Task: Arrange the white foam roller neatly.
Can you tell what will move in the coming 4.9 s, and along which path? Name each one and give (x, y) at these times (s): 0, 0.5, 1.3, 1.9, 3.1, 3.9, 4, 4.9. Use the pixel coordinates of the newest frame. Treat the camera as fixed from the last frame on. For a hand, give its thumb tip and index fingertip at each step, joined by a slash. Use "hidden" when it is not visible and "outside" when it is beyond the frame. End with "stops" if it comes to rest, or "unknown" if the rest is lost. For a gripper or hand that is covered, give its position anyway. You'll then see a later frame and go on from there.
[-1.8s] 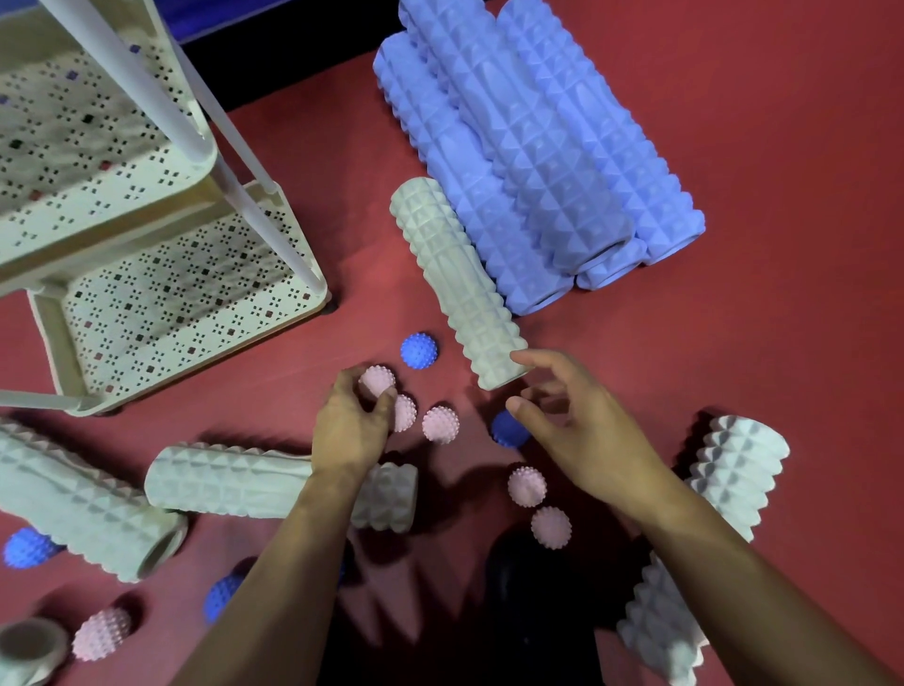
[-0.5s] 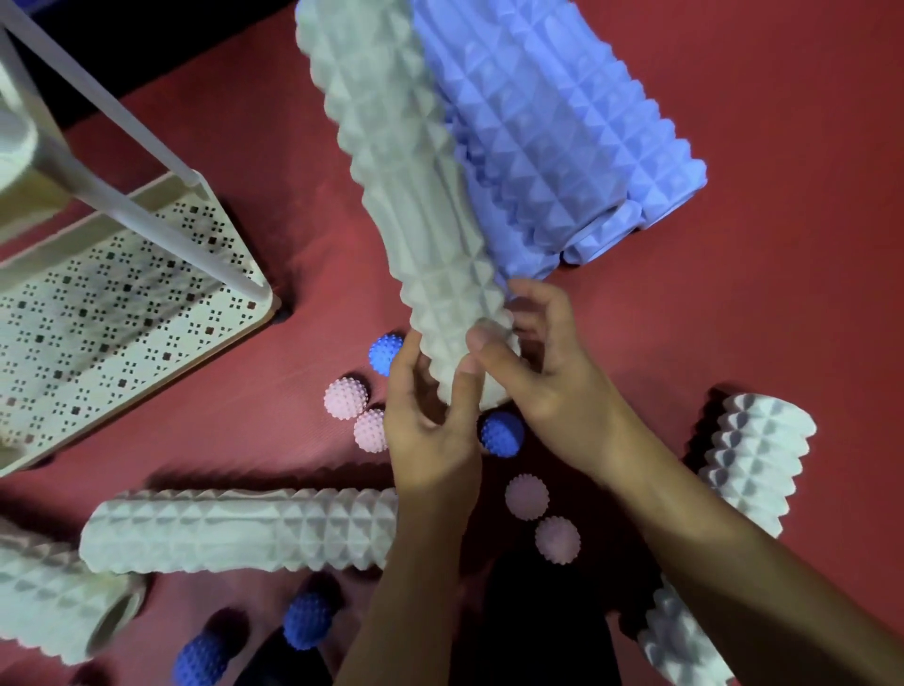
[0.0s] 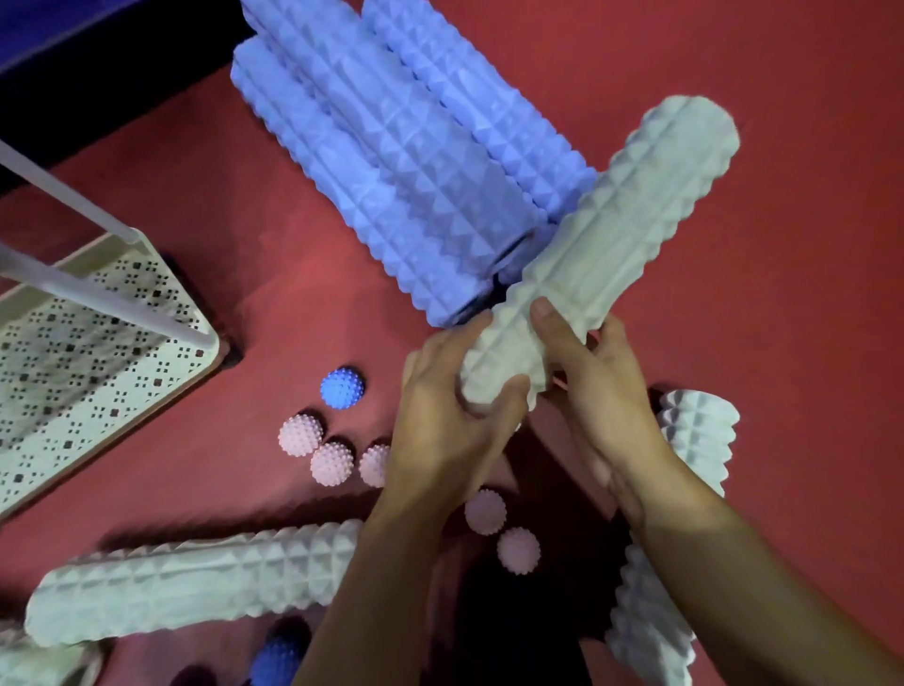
white foam roller: (600, 252) (579, 298) (562, 289) stops
white foam roller: (674, 537) (674, 537) (674, 537) (682, 537) (652, 351) (621, 329) (620, 329) (608, 333)
left hand: (520, 381)/(495, 316) (499, 353)/(486, 322) (554, 370)/(532, 342) (600, 394)/(579, 357) (544, 355)/(535, 383) (526, 369)/(507, 333) (528, 371)/(508, 334) (443, 377)/(431, 345)
right hand: (529, 310)/(547, 307) (530, 298)/(536, 320) (593, 349)/(625, 325) (644, 436)/(712, 433) (608, 343)/(645, 347) (571, 338)/(625, 335) (571, 340)/(630, 338) (495, 351)/(505, 310)

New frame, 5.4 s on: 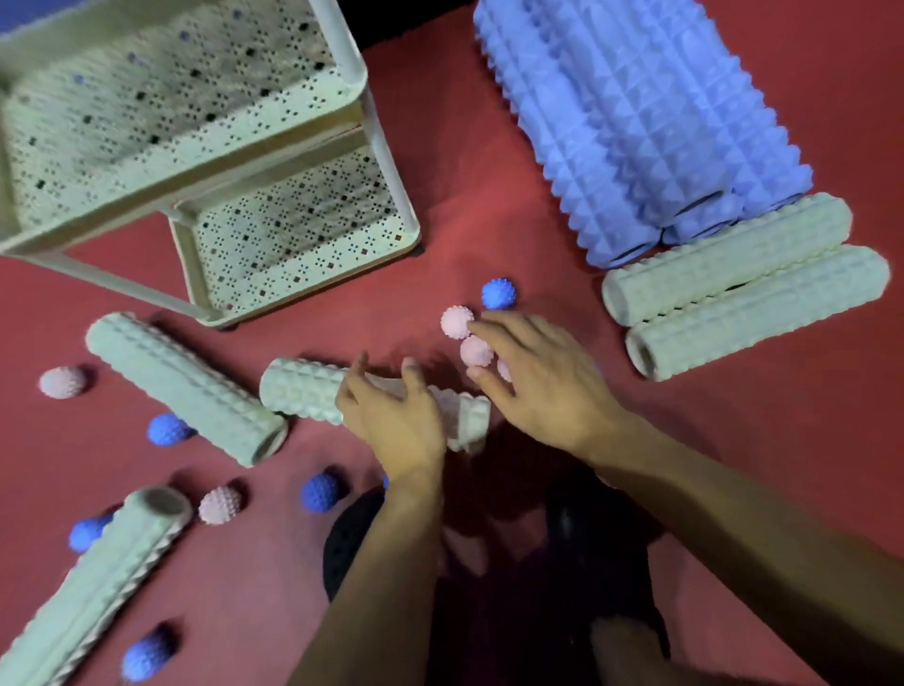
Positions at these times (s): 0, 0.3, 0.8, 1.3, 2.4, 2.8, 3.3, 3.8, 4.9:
white foam roller: (374, 403) (371, 405) (427, 370) (564, 315) (807, 372) (788, 370) (768, 387) stops
left hand: (407, 360)/(365, 353) (398, 378)/(391, 411) (468, 356)/(451, 373) (571, 325)/(560, 298) (700, 324)/(686, 325) (697, 336)/(678, 326) (661, 315)/(651, 290) (486, 129)/(484, 103) outside
right hand: (477, 366)/(476, 326) (452, 387)/(455, 346) (471, 348)/(470, 310) (570, 277)/(560, 281) (807, 337)/(816, 382) (789, 333)/(799, 386) (748, 278)/(768, 248) (592, 116)/(579, 56) outside

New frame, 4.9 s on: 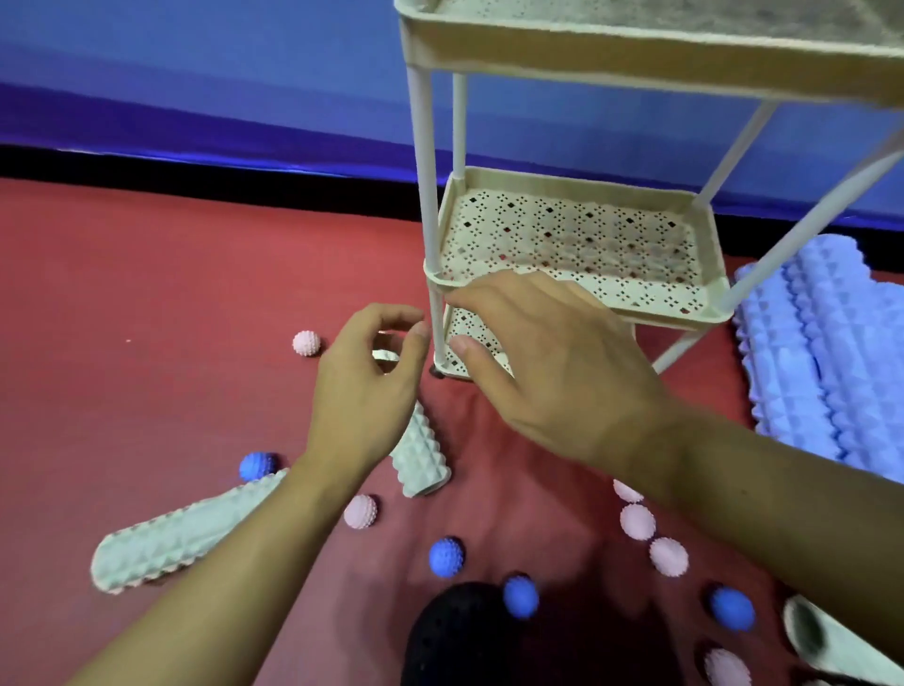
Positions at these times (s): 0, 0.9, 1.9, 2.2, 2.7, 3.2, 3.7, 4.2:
white foam roller: (410, 431) (395, 398) (277, 248) hidden hidden hidden hidden outside
left hand: (420, 325)/(426, 319) (443, 447)/(405, 457) (477, 419)/(390, 382) (637, 490)/(462, 329) unknown
right hand: (464, 332)/(460, 300) (461, 396)/(458, 367) (452, 347)/(440, 285) (668, 343)/(634, 84) unknown

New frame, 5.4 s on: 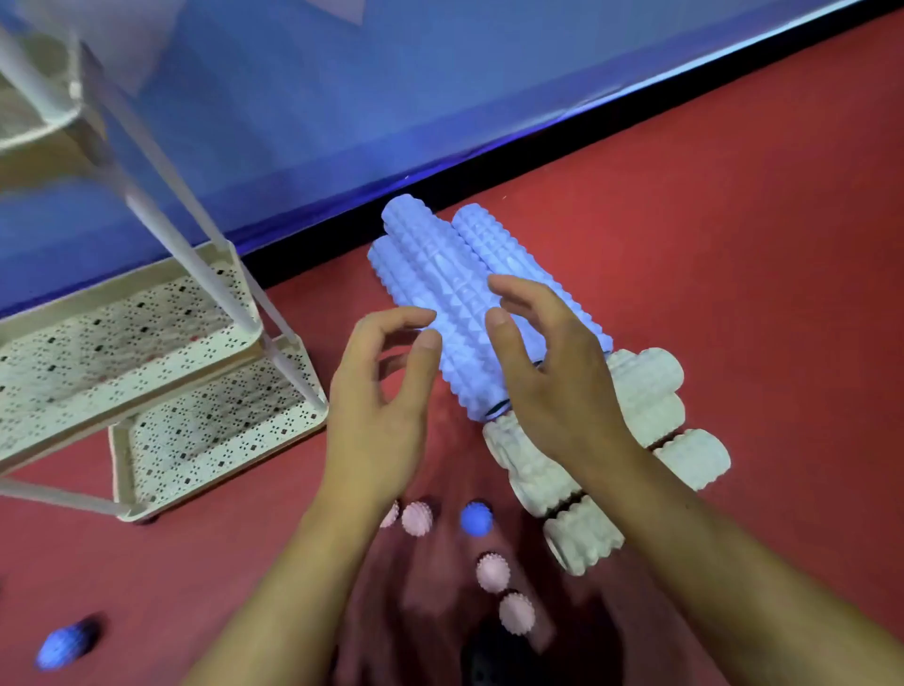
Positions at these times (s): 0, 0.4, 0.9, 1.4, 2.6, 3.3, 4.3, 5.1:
left hand: (427, 337)/(436, 322) outside unknown
right hand: (495, 309)/(488, 283) outside unknown

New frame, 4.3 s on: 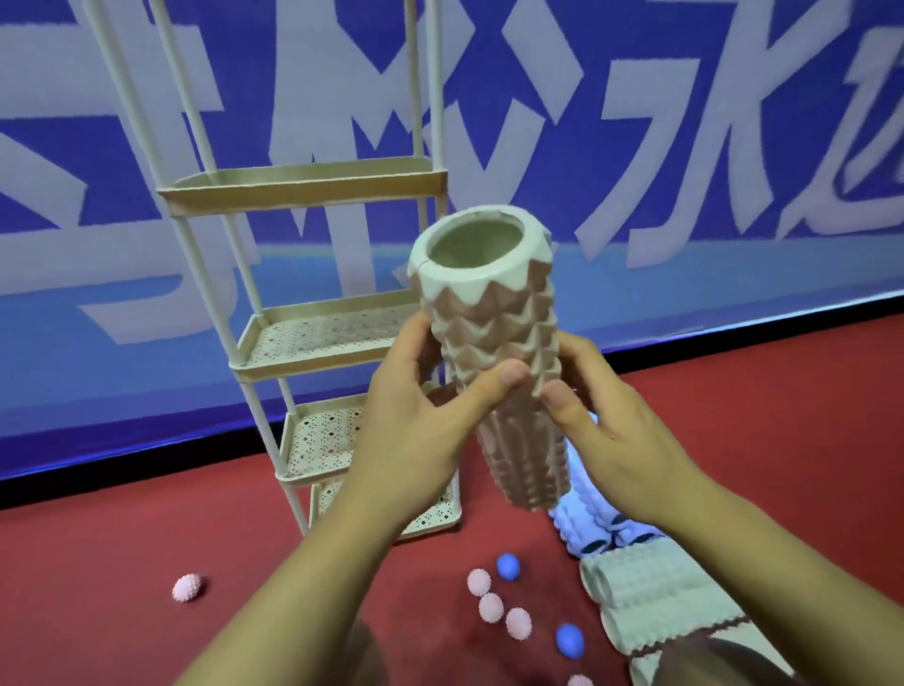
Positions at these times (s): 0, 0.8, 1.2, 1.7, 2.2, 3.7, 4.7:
white foam roller: (501, 361) (731, 448) (730, 532) (718, 622) (714, 629) (663, 639) (663, 639)
left hand: (516, 367)/(486, 317) (750, 398)/(734, 382) (691, 454)/(693, 437) (675, 497)/(679, 482) (663, 506)/(669, 497) (329, 460)/(323, 403) (297, 602)/(295, 580)
right hand: (544, 382)/(525, 331) (733, 451)/(732, 405) (727, 489)/(721, 510) (719, 578)/(723, 622) (716, 573)/(741, 654) (422, 438)/(407, 389) (324, 598)/(329, 574)

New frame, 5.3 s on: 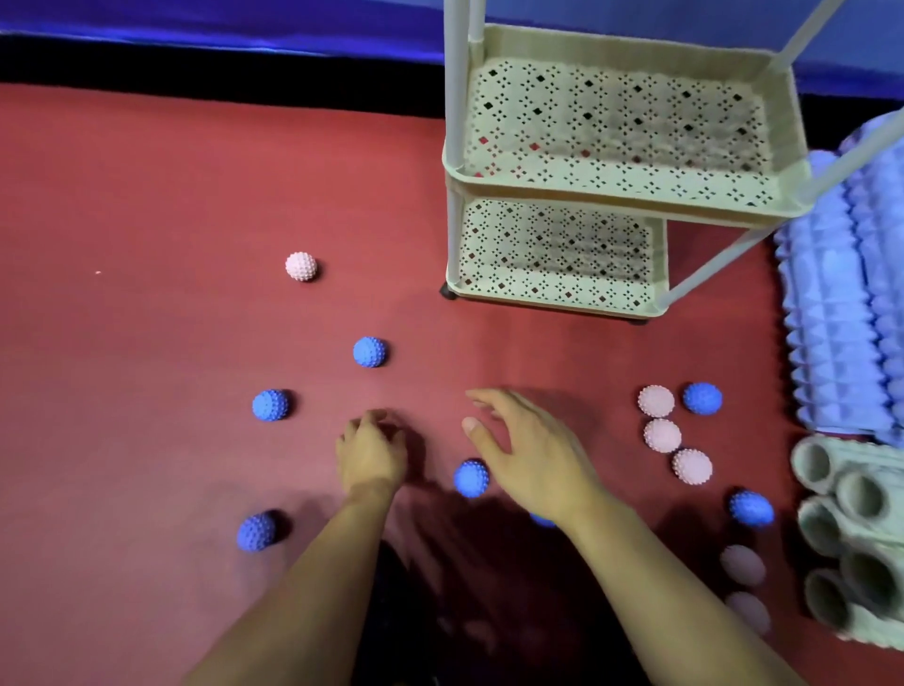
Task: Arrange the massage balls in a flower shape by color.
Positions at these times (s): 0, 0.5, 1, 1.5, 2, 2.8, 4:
pink spiky massage ball: hidden (412, 400) (505, 393) (497, 396) (524, 375) (676, 439) (726, 439)
blue spiky massage ball: (369, 351) (369, 351) (369, 351) (373, 358) (469, 294) (676, 376) (696, 431)
left hand: (397, 439)/(385, 422) (428, 390)/(422, 385) (460, 360)/(458, 352) (385, 367)/(372, 343) (471, 298)/(457, 273) (670, 383)/(672, 346) (581, 497)/(590, 472)
right hand: (468, 422)/(469, 395) (477, 419)/(477, 385) (498, 407)/(506, 372) (491, 407)/(498, 376) (528, 376)/(528, 350) (686, 378)/(661, 360) (697, 447)/(697, 419)

